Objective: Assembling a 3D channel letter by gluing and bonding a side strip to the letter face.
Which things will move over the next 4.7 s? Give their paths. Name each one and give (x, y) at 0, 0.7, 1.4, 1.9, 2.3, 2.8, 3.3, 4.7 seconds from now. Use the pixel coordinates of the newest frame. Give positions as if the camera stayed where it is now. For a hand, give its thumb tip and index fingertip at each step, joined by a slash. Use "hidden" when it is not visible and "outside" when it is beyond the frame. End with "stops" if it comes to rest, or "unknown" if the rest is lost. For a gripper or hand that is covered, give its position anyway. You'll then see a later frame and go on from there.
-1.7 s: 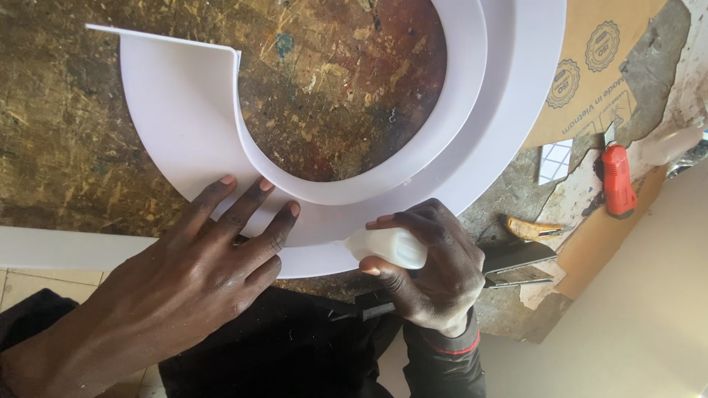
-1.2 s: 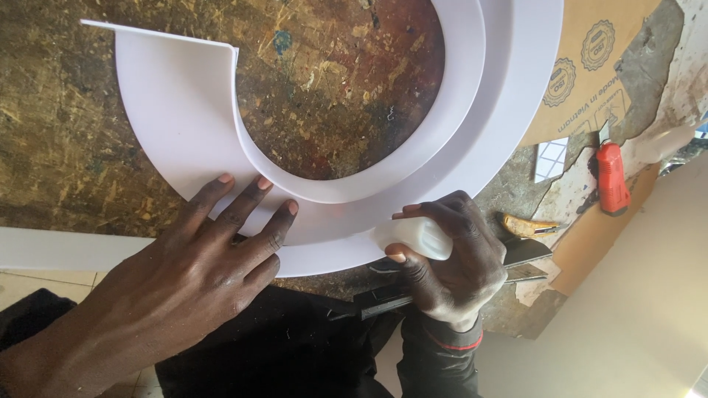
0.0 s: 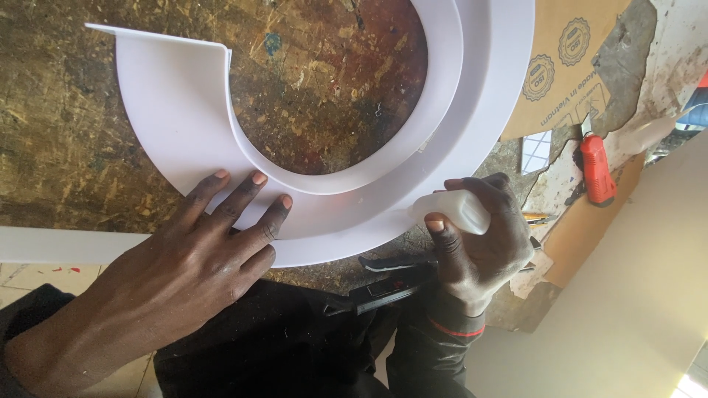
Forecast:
small white glue bottle: (451, 210) (488, 216) (525, 234) (550, 240) (509, 209) (479, 203) stops
white C-shaped channel letter with side strip: (348, 207) (348, 201) (346, 192) (342, 182) (338, 180) (337, 179) (337, 183) (308, 215)
left hand: (247, 270)/(256, 244) (219, 255)/(253, 238) (221, 255)/(253, 235) (214, 244)/(251, 229) (219, 241)/(249, 227) (215, 237)/(252, 224) (232, 242)/(261, 230) (270, 255)/(269, 233)
right hand: (435, 217)/(455, 185) (494, 224)/(503, 188) (531, 242)/(542, 193) (514, 243)/(558, 203) (482, 203)/(507, 201) (520, 259)/(548, 237) (418, 227)/(427, 193) (285, 226)/(298, 176)

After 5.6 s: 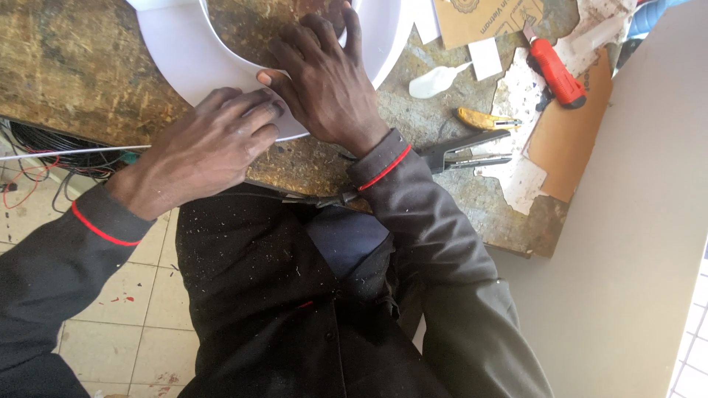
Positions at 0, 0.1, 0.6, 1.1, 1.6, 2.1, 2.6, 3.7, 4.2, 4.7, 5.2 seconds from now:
right hand: (261, 76)/(281, 58) (260, 77)/(282, 60) (261, 80)/(282, 66) (261, 80)/(283, 69) (263, 80)/(280, 62) (262, 78)/(279, 60) (261, 79)/(282, 63) (260, 76)/(282, 63) (263, 78)/(284, 66) (263, 77)/(286, 66) (276, 62)/(272, 34)

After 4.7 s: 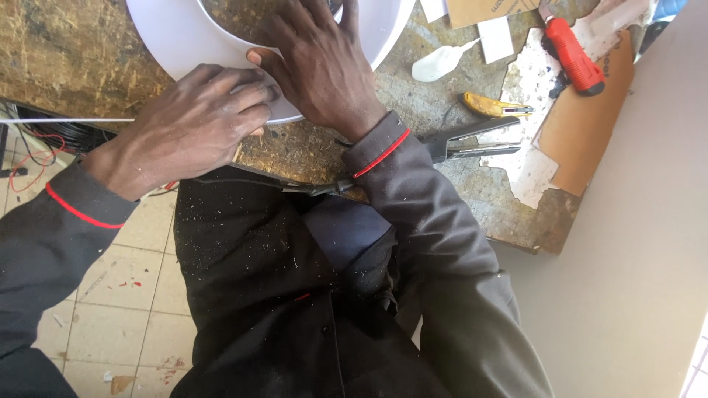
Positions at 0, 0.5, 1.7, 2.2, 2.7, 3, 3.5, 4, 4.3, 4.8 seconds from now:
white C-shaped channel letter with side strip: (290, 75) (293, 83) (302, 76) (308, 74) (310, 73) (309, 77) (307, 72) (308, 73) (308, 70) (304, 67)
right hand: (251, 51)/(277, 41) (260, 32)/(258, 2) (248, 57)/(273, 50) (254, 54)/(274, 52) (257, 55)/(277, 56) (257, 56)/(276, 56) (255, 58)/(271, 51) (252, 57)/(260, 45) (249, 64)/(254, 44) (244, 69)/(252, 48)

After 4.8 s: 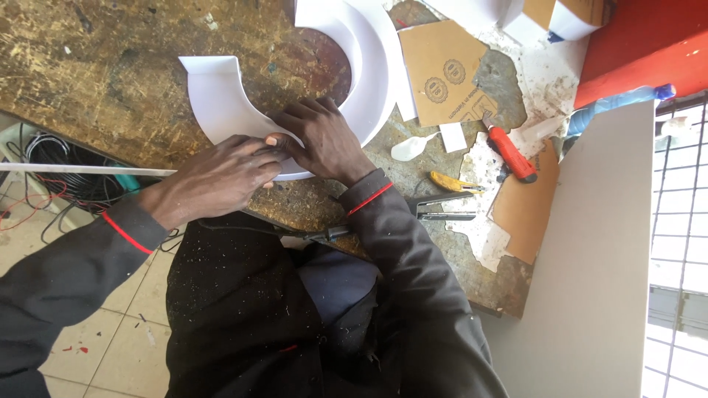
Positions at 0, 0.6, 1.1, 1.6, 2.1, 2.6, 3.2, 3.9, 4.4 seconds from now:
white C-shaped channel letter with side strip: (310, 142) (307, 156) (306, 153) (306, 154) (291, 147) (294, 114) (307, 124) (295, 129) (298, 126)
left hand: (258, 175)/(277, 171) (262, 199)/(285, 184) (259, 199)/(285, 182) (265, 197)/(288, 185) (257, 196)/(279, 173) (253, 161)/(281, 139) (257, 175)/(289, 153) (236, 180)/(257, 158) (228, 164)/(257, 153)
right hand: (267, 138)/(273, 125) (270, 151)/(270, 144) (281, 143)/(283, 132) (287, 141)/(297, 141) (270, 128)/(278, 128) (270, 96)/(279, 95) (281, 109)/(286, 106) (275, 105)/(285, 107) (333, 138)/(326, 116)

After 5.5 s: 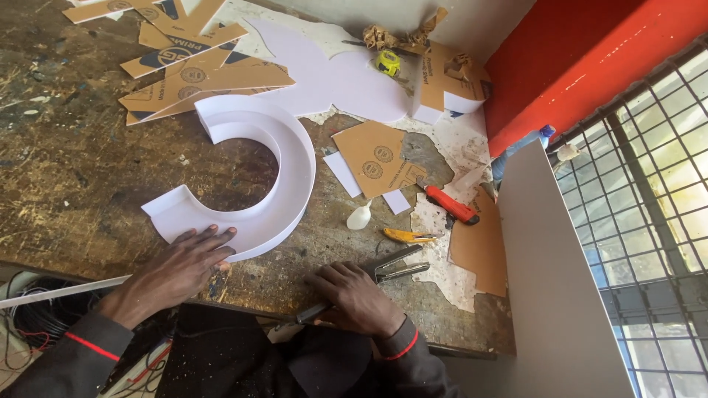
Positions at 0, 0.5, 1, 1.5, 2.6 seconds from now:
black corded soldering iron: (321, 308) (420, 270) (303, 191) (307, 182) (324, 159)
black metal stapler: (393, 266) (392, 254) (296, 185) (301, 190) (311, 177)
left hand: (213, 270)/(235, 252) (223, 265)/(241, 255) (201, 288)/(241, 257) (217, 279)/(239, 258) (204, 278)/(238, 258)
right hand: (309, 322)/(305, 280) (386, 249)/(412, 217) (272, 191)/(278, 158) (268, 181)/(285, 178) (285, 163)/(302, 164)

